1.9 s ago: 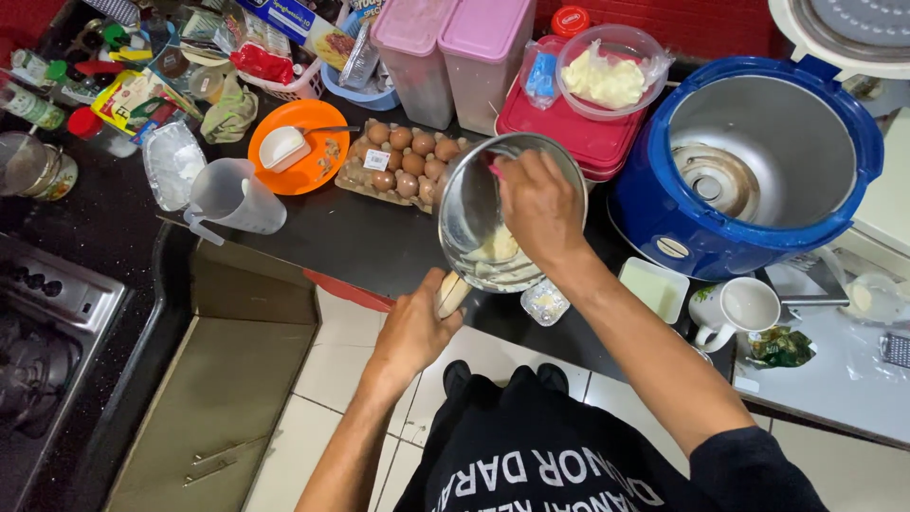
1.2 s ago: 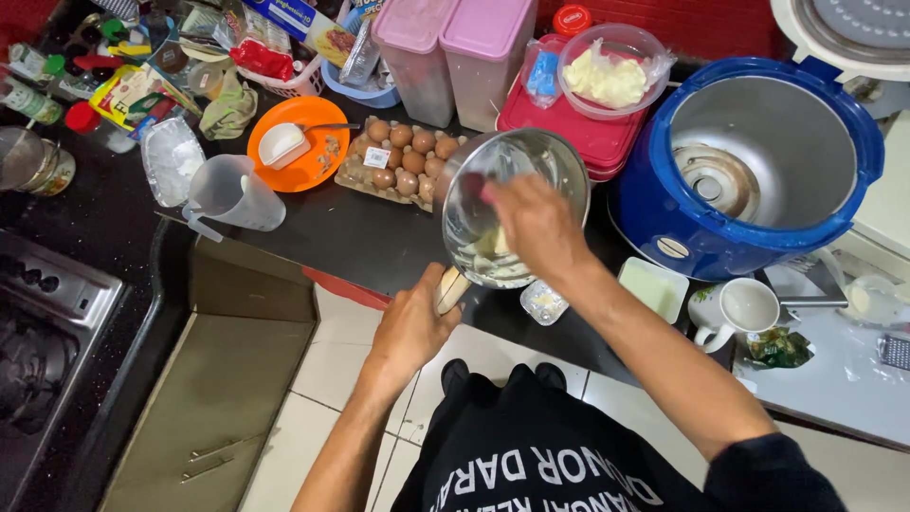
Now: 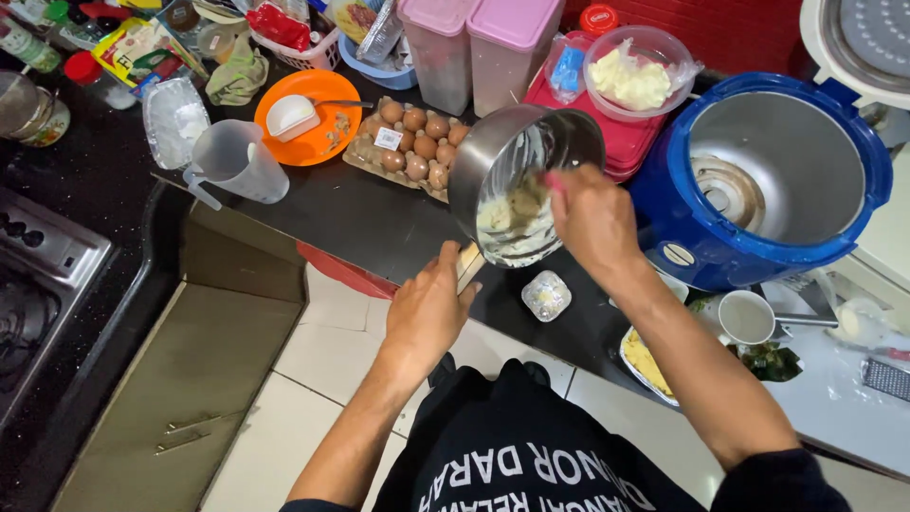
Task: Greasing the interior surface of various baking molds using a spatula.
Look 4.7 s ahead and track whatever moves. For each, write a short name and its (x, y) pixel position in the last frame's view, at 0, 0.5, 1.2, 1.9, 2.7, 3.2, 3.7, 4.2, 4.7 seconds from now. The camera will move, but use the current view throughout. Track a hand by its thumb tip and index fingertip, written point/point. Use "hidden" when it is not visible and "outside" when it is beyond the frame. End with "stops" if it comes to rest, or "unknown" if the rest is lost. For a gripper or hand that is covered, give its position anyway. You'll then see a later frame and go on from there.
steel saucepan with wooden handle: (523, 185) (528, 179) (521, 192) (519, 210) (446, 210) (448, 216) (451, 218) (490, 226) (492, 222)
pink spatula: (546, 183) (521, 182) (544, 184) (494, 244) (577, 270) (543, 278) (566, 276) (532, 259) (494, 240)
left hand: (475, 289)/(456, 257) (458, 278)/(446, 245) (449, 289)/(441, 252) (456, 304)/(444, 267) (433, 303)/(411, 279) (438, 310)/(416, 284) (435, 308)/(413, 287) (449, 313)/(434, 281) (454, 312)/(436, 281)
right hand: (555, 193)/(554, 179) (551, 194)/(531, 178) (555, 197)/(556, 185) (499, 242)/(502, 238) (591, 272)/(591, 261) (556, 286)/(555, 277) (579, 283)/(585, 275) (521, 225)/(509, 217) (502, 240)/(498, 231)

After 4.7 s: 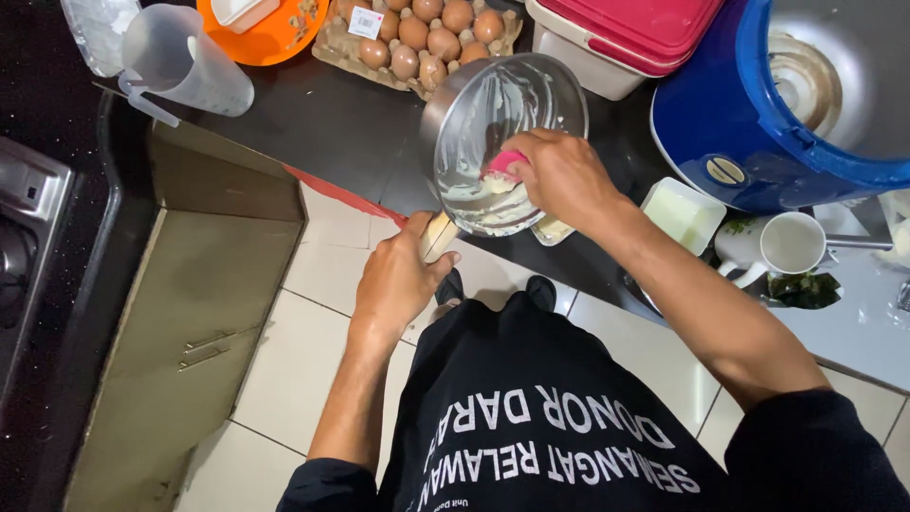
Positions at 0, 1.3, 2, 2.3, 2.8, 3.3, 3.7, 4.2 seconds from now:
steel saucepan with wooden handle: (502, 145) (514, 130) (493, 126) (503, 129) (488, 126) (489, 130) (450, 143) (449, 149)
pink spatula: (503, 168) (501, 178) (534, 142) (495, 195) (555, 150) (503, 206) (597, 190) (571, 213)
left hand: (457, 258)/(434, 221) (457, 251)/(442, 215) (442, 248)/(425, 213) (451, 249)/(434, 215) (443, 247)/(421, 212) (454, 248)/(427, 212) (442, 255)/(413, 227) (442, 261)/(414, 234)
right hand: (513, 167)/(508, 155) (511, 174)/(517, 162) (551, 143)/(560, 134) (511, 190)/(511, 182) (573, 142)/(582, 125) (521, 201)/(519, 191) (617, 198)/(624, 177) (588, 222)/(591, 211)

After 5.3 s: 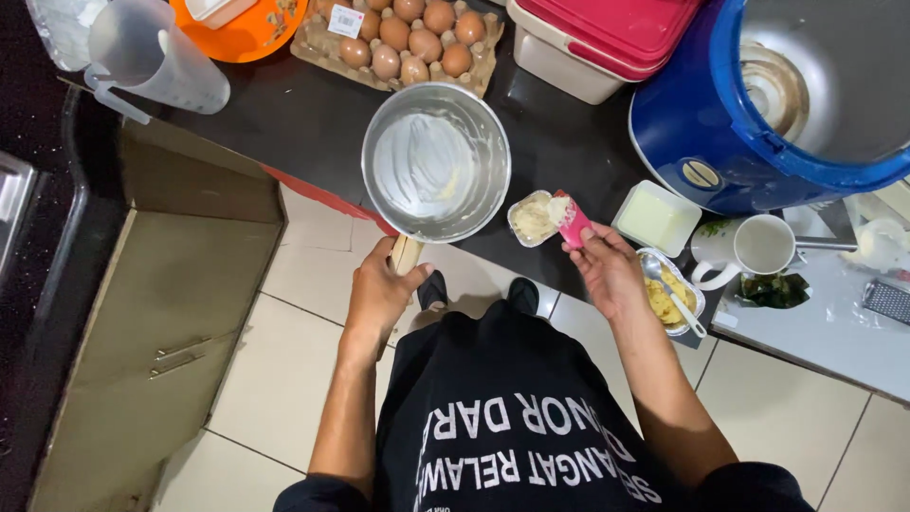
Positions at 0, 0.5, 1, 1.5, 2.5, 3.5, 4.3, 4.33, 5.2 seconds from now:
steel saucepan with wooden handle: (435, 162) (424, 160) (418, 162) (418, 162) (418, 162) (411, 173) (406, 199) (404, 200) (411, 183)
pink spatula: (570, 220) (573, 219) (577, 223) (575, 225) (570, 233) (585, 224) (410, 137) (407, 136) (434, 148)
small square foil baking cup: (533, 219) (533, 219) (533, 219) (530, 219) (549, 204) (518, 236) stops
left hand: (429, 269)/(408, 242) (420, 255)/(410, 232) (500, 280)/(470, 224) (529, 247)/(518, 199) (550, 241)/(531, 167) (403, 254)/(350, 222) (353, 293)/(346, 264) (352, 290)/(345, 266) (380, 290)/(345, 254)
right hand: (587, 232)/(585, 226) (586, 235)/(586, 226) (589, 237)/(592, 229) (589, 240)/(594, 231) (609, 264)/(584, 242) (604, 240)/(604, 223) (437, 152)/(413, 139) (439, 150)/(413, 136) (449, 156)/(440, 140)

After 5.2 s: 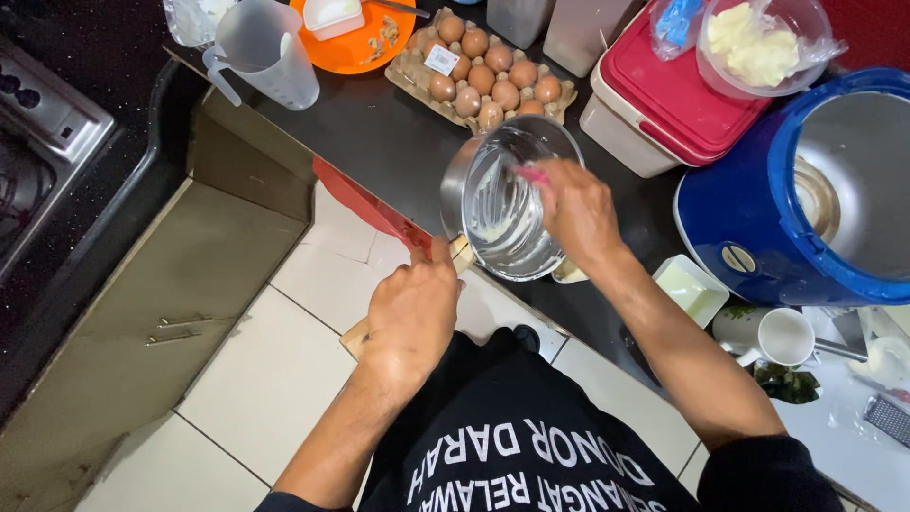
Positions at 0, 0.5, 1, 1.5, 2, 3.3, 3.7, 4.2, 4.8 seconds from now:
steel saucepan with wooden handle: (512, 198) (517, 201) (525, 200) (529, 202) (531, 200) stops
pink spatula: (529, 174) (544, 167) (504, 188) (517, 164) (535, 156) (528, 183) (516, 183) (525, 189) (528, 148)
left hand: (455, 290)/(431, 250) (463, 297)/(442, 257) (462, 299)/(442, 252) (457, 290)/(442, 243) (434, 278)/(429, 231) (418, 269)/(430, 216) (419, 264)/(432, 213) (421, 263)/(426, 210) (420, 257)/(424, 220)
right hand: (540, 183)/(536, 168) (555, 167)/(569, 156) (524, 186)/(525, 175) (543, 163)/(538, 147) (552, 154)/(559, 140) (578, 181)/(537, 167) (546, 179)/(521, 168) (555, 178)/(530, 169) (541, 164)/(523, 150)

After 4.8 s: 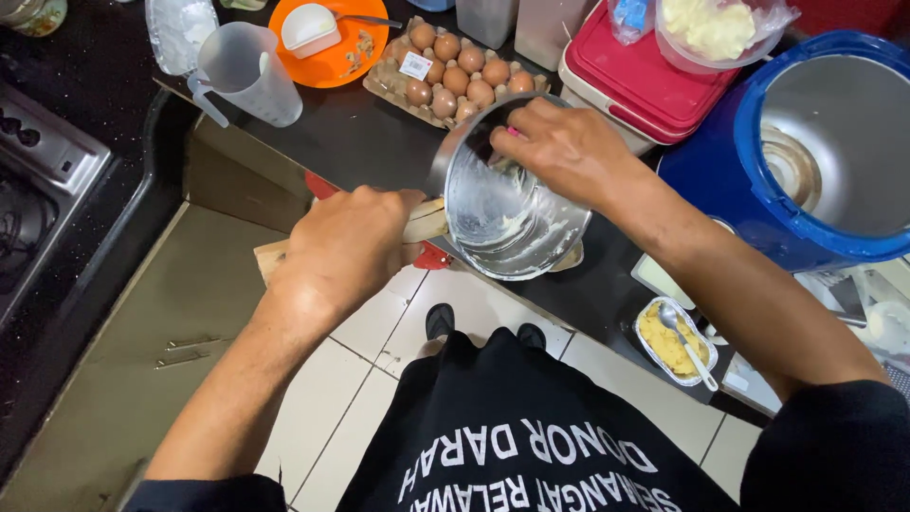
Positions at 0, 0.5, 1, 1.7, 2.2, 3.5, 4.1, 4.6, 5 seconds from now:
steel saucepan with wooden handle: (512, 185) (511, 179) (533, 175) (538, 170) (532, 170) (532, 162) (529, 155) (531, 174) (544, 171)
pink spatula: (508, 138) (521, 185) (525, 195) (488, 193) (539, 182) (545, 216) (549, 216) (556, 173) (503, 217)
left hand: (407, 250)/(409, 213) (413, 257)/(413, 202) (440, 263)/(436, 214) (463, 266)/(454, 228) (452, 263)/(448, 226) (458, 253)/(450, 223) (450, 246)/(444, 208) (423, 236)/(450, 187) (437, 241)/(455, 192)
right hand: (521, 152)/(503, 141) (551, 181)/(533, 169) (536, 191)/(545, 180) (509, 190)/(504, 182) (551, 193)/(560, 192) (563, 212)/(567, 196) (578, 217)/(568, 202) (575, 183)/(577, 175) (519, 211)/(518, 202)

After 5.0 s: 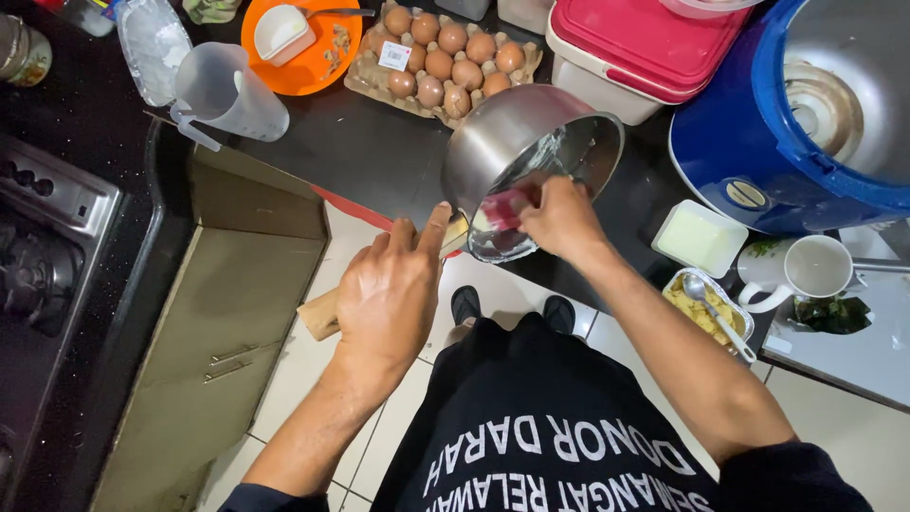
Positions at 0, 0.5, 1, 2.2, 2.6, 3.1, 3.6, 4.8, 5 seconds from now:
steel saucepan with wooden handle: (529, 169) (497, 164) (516, 168) (489, 169) (448, 153) (465, 143) (448, 180) stops
pink spatula: (503, 210) (550, 175) (495, 217) (481, 227) (549, 199) (477, 221) (626, 219) (579, 249) (580, 254)
left hand: (427, 258)/(437, 205) (388, 253)/(413, 189) (402, 253)/(427, 193) (396, 255)/(403, 194) (388, 257)/(373, 196) (427, 244)/(402, 200) (430, 262)/(408, 236) (572, 270)/(544, 208) (566, 270)/(546, 209)
right hand: (519, 202)/(518, 193) (564, 167)/(566, 144) (511, 203)/(508, 190) (501, 222)/(488, 214) (571, 194)/(566, 177) (501, 217)/(491, 201) (641, 232)/(640, 215) (595, 270)/(593, 258) (587, 276)/(587, 269)

